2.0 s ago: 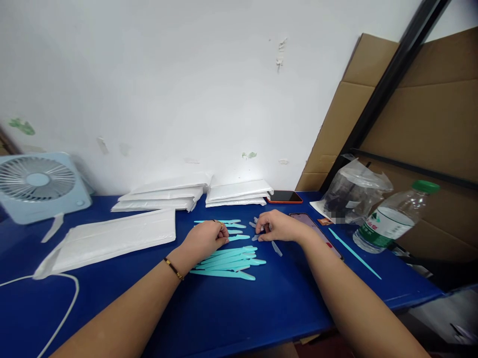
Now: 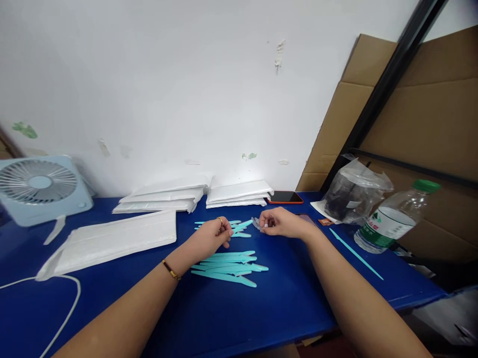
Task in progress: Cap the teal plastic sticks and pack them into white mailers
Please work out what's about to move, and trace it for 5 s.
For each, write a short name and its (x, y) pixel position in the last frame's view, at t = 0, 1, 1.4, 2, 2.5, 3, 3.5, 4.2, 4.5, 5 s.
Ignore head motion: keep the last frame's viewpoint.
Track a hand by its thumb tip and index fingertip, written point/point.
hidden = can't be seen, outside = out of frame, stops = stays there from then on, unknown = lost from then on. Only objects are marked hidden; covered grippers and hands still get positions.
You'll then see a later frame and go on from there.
left hand: (234, 231)/(230, 235) (233, 227)/(228, 235) (231, 240)/(229, 239) (231, 228)/(228, 234) (227, 223)/(225, 228) (228, 229)/(228, 226) (236, 246)/(232, 249) (230, 221)/(226, 229) (230, 226)/(226, 231) (234, 257)/(231, 257)
right hand: (263, 233)/(262, 230) (248, 228)/(245, 230) (258, 218)/(259, 218) (255, 217)/(252, 215) (255, 217)/(251, 217) (259, 212)/(255, 212) (259, 220)/(253, 219) (259, 217)/(256, 213) (254, 226)/(248, 222) (266, 232)/(261, 230)

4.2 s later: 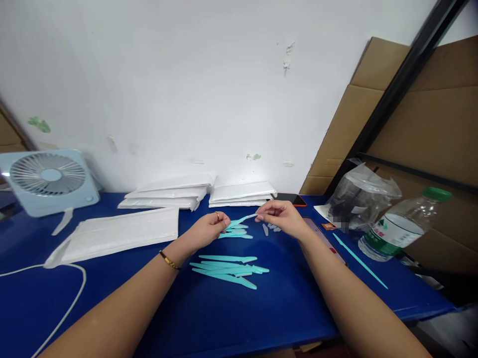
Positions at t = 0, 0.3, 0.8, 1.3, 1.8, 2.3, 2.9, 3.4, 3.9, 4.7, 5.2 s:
left hand: (233, 221)/(228, 228) (232, 226)/(228, 231) (235, 257)/(232, 257) (232, 224)/(227, 234) (232, 224)/(226, 234) (232, 224)/(227, 234) (233, 227)/(227, 237) (240, 251)/(235, 250) (238, 246)/(234, 248) (235, 239)/(232, 239) (233, 253)/(233, 252)
right hand: (261, 218)/(258, 214) (256, 227)/(250, 223) (268, 233)/(263, 232) (262, 221)/(258, 222) (259, 222)/(253, 218) (256, 224)/(251, 219) (247, 231)/(244, 230) (283, 222)/(279, 222) (273, 231)/(274, 228) (256, 239)/(255, 235) (274, 227)/(271, 225)

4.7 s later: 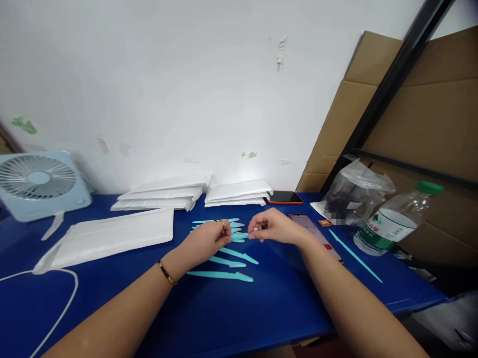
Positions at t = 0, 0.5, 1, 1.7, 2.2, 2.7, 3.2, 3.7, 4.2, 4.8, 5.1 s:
teal plastic stick: (221, 274) (221, 274) (221, 274) (221, 274) (221, 274) (221, 274) (221, 274) (221, 274) (221, 276) (221, 233) (221, 233)
teal plastic stick: (224, 262) (224, 262) (224, 262) (224, 262) (224, 262) (229, 228) (231, 222) (234, 225) hidden hidden hidden
small clear plastic cap: hidden hidden hidden hidden hidden hidden hidden hidden (263, 209) (260, 206) (248, 211)
left hand: (231, 239)/(228, 238) (229, 253)/(230, 251) (230, 228)/(227, 231) (229, 228)/(226, 231) (225, 237)/(228, 230) (229, 239)/(227, 242) (228, 222)/(226, 235) (228, 226)/(227, 236) (229, 270)/(230, 257) (228, 224)/(226, 234) (227, 224)/(224, 232)
right hand: (253, 238)/(252, 234) (271, 225)/(268, 224) (273, 226)/(271, 220) (264, 226)/(261, 226) (267, 212)/(260, 212) (265, 223)/(266, 223) (260, 211)/(261, 207) (253, 216)/(253, 217) (268, 212)/(263, 209) (264, 207)/(258, 206) (254, 214)/(249, 214)

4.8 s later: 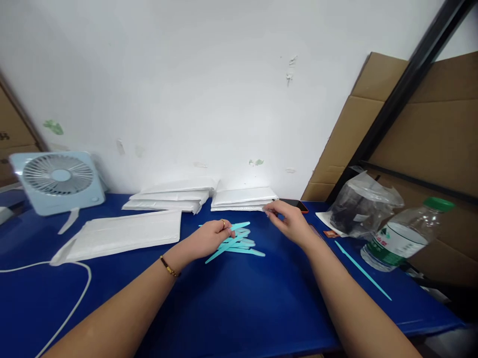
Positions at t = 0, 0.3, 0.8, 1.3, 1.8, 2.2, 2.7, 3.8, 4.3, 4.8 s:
white padded mailer: (122, 235) (122, 235) (122, 235) (122, 235) (122, 235) (122, 235) (122, 235) (187, 276) (202, 265) (208, 270)
bunch of teal plastic sticks: (238, 242) (238, 242) (238, 242) (238, 244) (208, 227) (212, 249) (251, 298) outside (306, 310) (280, 288)
small clear plastic cap: (267, 213) (255, 217) hidden hidden hidden hidden hidden hidden hidden hidden
left hand: (235, 228)/(232, 239) (234, 228)/(230, 236) (239, 237)/(238, 237) (230, 254)/(230, 245) (236, 228)/(235, 232) (232, 238)/(232, 231) (248, 265)/(245, 260) (130, 328)/(163, 314) (195, 295)/(198, 247) (187, 303)/(201, 272)
right hand: (270, 214)/(265, 212) (260, 220)/(255, 220) (250, 234)/(243, 232) (250, 252)/(241, 244) (213, 215)/(215, 208) (229, 225)/(224, 220) (263, 277)/(261, 270) (305, 316)/(314, 312) (290, 292)/(297, 288) (294, 272)/(290, 265)

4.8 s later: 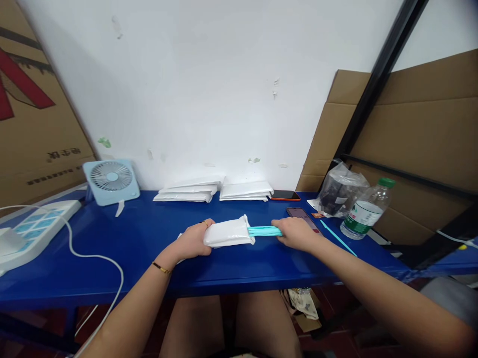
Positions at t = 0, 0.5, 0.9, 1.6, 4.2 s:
white padded mailer: (220, 235) (232, 235) (231, 212) (249, 196) (196, 176)
white padded mailer: (246, 188) (246, 188) hidden hidden (241, 178)
bunch of teal plastic sticks: (263, 231) (262, 231) (248, 182) hidden hidden
left hand: (208, 250)/(215, 234) (232, 250)/(236, 230) (243, 216)/(241, 201) (244, 208)/(249, 199) (220, 234)/(240, 229)
right hand: (280, 235)/(278, 232) (267, 228)/(259, 222) (257, 198)/(236, 177) (251, 202)/(251, 197) (255, 171)/(248, 168)

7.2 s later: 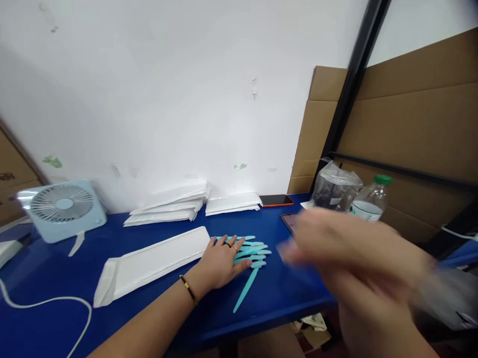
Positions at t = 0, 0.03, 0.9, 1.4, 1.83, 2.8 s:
bunch of teal plastic sticks: (250, 254) (250, 254) (238, 259) stops
teal plastic stick: hidden hidden (237, 242) (236, 237) (236, 231) (236, 231)
left hand: (247, 259)/(244, 238) (244, 252)/(242, 236) (224, 230)/(224, 231) (227, 239)/(223, 240) (236, 244)/(231, 244) (236, 244)/(230, 247)

